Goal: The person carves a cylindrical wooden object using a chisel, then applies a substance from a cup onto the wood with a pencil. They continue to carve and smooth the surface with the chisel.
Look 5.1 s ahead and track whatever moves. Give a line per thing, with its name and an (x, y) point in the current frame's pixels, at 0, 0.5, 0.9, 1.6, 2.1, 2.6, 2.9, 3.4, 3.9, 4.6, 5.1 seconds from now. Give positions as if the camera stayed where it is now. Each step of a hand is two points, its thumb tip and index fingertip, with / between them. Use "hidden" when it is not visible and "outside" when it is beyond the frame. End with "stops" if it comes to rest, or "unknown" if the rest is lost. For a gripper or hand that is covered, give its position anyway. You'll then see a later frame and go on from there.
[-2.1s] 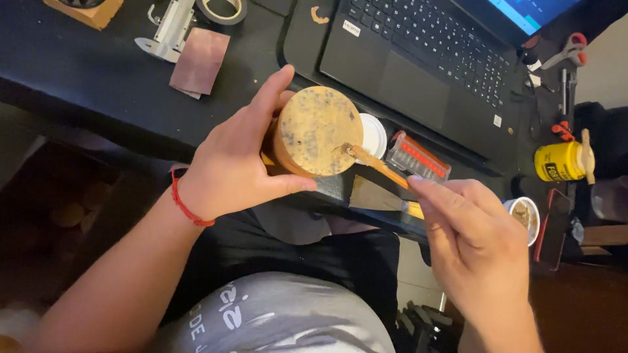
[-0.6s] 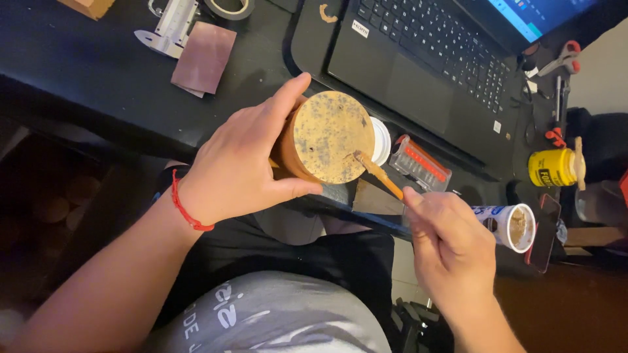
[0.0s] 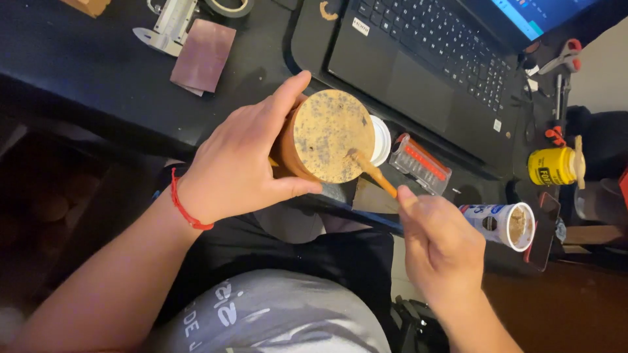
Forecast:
cylindrical wooden object: (327, 138) (328, 138) (329, 139) (332, 141) (342, 146) stops
thin orange wooden stick tool: (383, 180) (401, 177) (384, 183) (367, 214) (360, 187) (358, 199) (378, 198) (363, 192) (355, 185) (381, 210) (360, 181)
left hand: (318, 194)/(307, 78) (319, 194)/(307, 81) (320, 193)/(308, 80) (324, 193)/(318, 98) (335, 194)/(321, 109) (334, 197)/(321, 112) stops
right hand: (398, 209)/(401, 207) (428, 211)/(418, 193) (418, 222)/(402, 198) (400, 232)/(381, 226) (406, 238)/(377, 200) (392, 247)/(376, 216) (404, 234)/(391, 200) (398, 233)/(378, 198) (393, 223)/(371, 198) (400, 248)/(391, 215) (389, 218)/(380, 191)

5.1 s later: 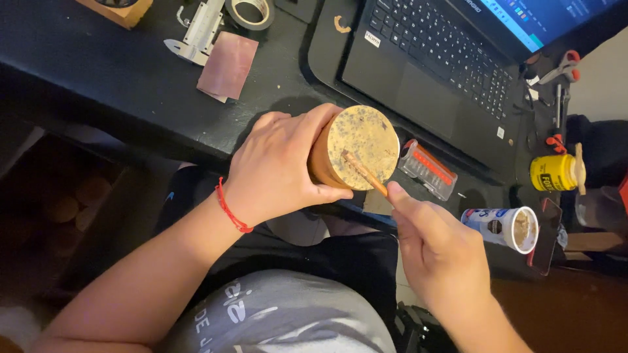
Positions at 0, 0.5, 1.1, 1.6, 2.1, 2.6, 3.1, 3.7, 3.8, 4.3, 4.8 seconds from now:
thin orange wooden stick tool: (373, 180) (393, 193) (394, 200) (380, 193) (389, 187) (525, 208) (468, 152) (462, 150) stops
right hand: (400, 215)/(393, 190) (409, 227)/(406, 208) (416, 240)/(411, 214) (403, 230)/(398, 204) (411, 220)/(407, 200) (491, 213)/(492, 207) (425, 152)/(444, 144) (421, 149)/(437, 140) (416, 151)/(425, 144) (418, 149)/(436, 141) (418, 153)/(436, 143)

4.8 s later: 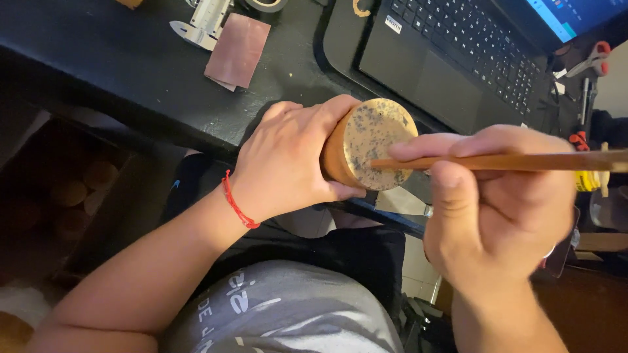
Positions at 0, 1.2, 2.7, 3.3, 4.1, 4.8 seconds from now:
cylindrical wooden object: (370, 145) (369, 146) (370, 145) (373, 143) (384, 151) (369, 150)
thin orange wooden stick tool: (502, 162) (494, 168) (496, 171) (511, 173) (391, 185) (446, 186)
left hand: (362, 197)/(356, 111) (362, 199)/(355, 114) (363, 196)/(357, 113) (365, 203)/(356, 98) (362, 207)/(367, 148) (353, 201)/(349, 87)
right hand: (451, 159)/(471, 147) (444, 160)/(462, 148) (447, 165)/(457, 150) (510, 168)/(524, 169) (420, 238)/(410, 197) (484, 264)/(434, 222)

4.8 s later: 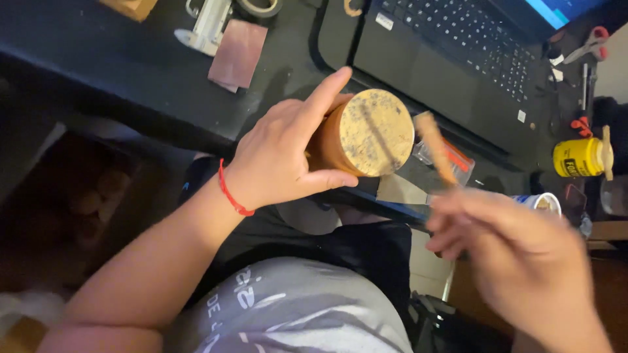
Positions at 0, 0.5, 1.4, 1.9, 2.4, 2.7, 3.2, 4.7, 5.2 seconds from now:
thin orange wooden stick tool: (442, 165) (435, 117) (386, 134) (371, 133) (365, 140) (366, 143) (381, 137) (425, 110) (403, 90)
left hand: (354, 186)/(343, 74) (355, 185)/(352, 74) (356, 187)/(350, 70) (354, 186)/(352, 71) (356, 183)/(353, 75) (358, 180)/(353, 76) (359, 182)/(357, 73) (351, 193)/(367, 101) (352, 193)/(370, 105)
right hand: (482, 237)/(431, 200) (540, 134)/(509, 120) (521, 120)/(513, 135) (448, 124)/(531, 85) (405, 130)/(464, 73) (388, 153)/(473, 154) (527, 71)/(507, 131) outside/(567, 87) outside/(486, 31)

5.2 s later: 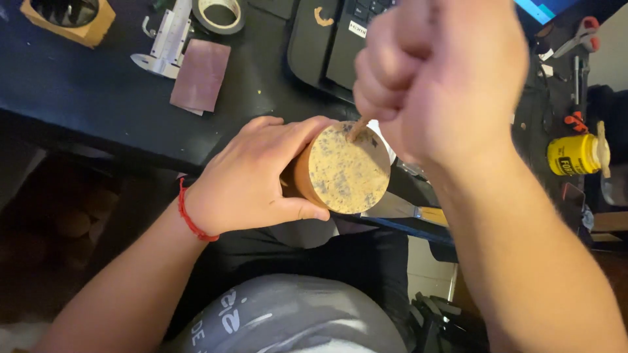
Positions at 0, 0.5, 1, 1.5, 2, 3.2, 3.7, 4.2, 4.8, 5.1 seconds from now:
cylindrical wooden object: (341, 169) (338, 169) (345, 166) (349, 165) (343, 168) (380, 176) stops
thin orange wooden stick tool: (359, 126) (456, 122) (562, 273) (574, 272) (617, 329) (588, 235) (580, 231) (563, 228) (600, 255) (579, 244)
left hand: (328, 221)/(340, 129) (323, 221)/(335, 129) (336, 215)/(348, 133) (344, 214)/(344, 130) (336, 218)/(340, 133) (299, 263)/(279, 245) (534, 260)/(553, 206) (530, 245)/(545, 210) (505, 261)/(538, 215) (361, 242)/(312, 234)
right hand: outside/(444, 60) outside/(510, 47) outside/(571, 321) (613, 341)/(615, 340) outside outside/(618, 250) (615, 258)/(600, 241) (593, 248)/(583, 238) (621, 278)/(612, 267) (596, 268)/(596, 248)

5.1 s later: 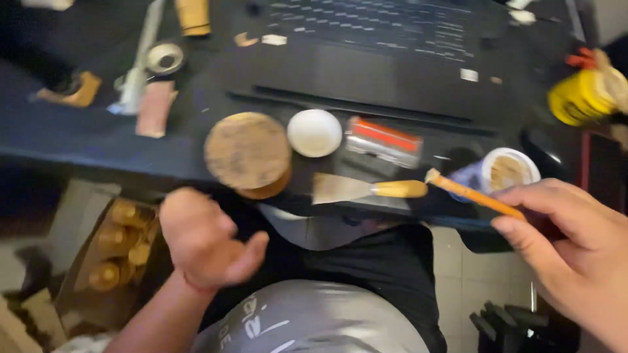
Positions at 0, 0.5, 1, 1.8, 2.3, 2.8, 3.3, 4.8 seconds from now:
cylindrical wooden object: (249, 155) (227, 165) (231, 165) stops
thin orange wooden stick tool: (481, 198) (283, 137) (280, 137) (281, 141) (288, 142) (308, 161) (278, 146) (277, 147)
left hand: (270, 233)/(224, 232) (246, 216)/(215, 133) (248, 213)/(219, 135) (246, 214)/(217, 139) stops
right hand: (501, 220)/(499, 198) (312, 142)/(308, 129) (310, 136)/(297, 129) (309, 138)/(315, 152) (318, 140)/(311, 141) (329, 151)/(327, 163) (321, 162)/(287, 146) (324, 163)/(285, 142)

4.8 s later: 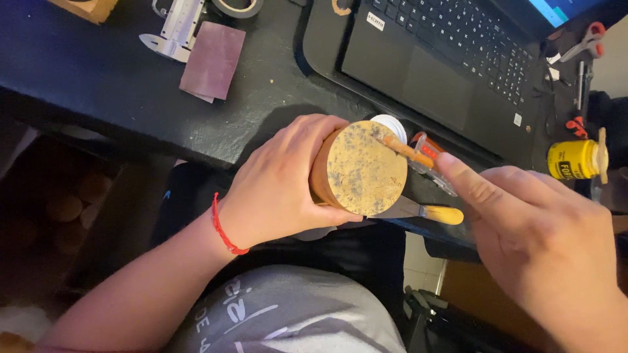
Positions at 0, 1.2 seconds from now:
thin orange wooden stick tool: (415, 155) (422, 135)
right hand: (473, 189)/(443, 156) (462, 132)/(464, 157)

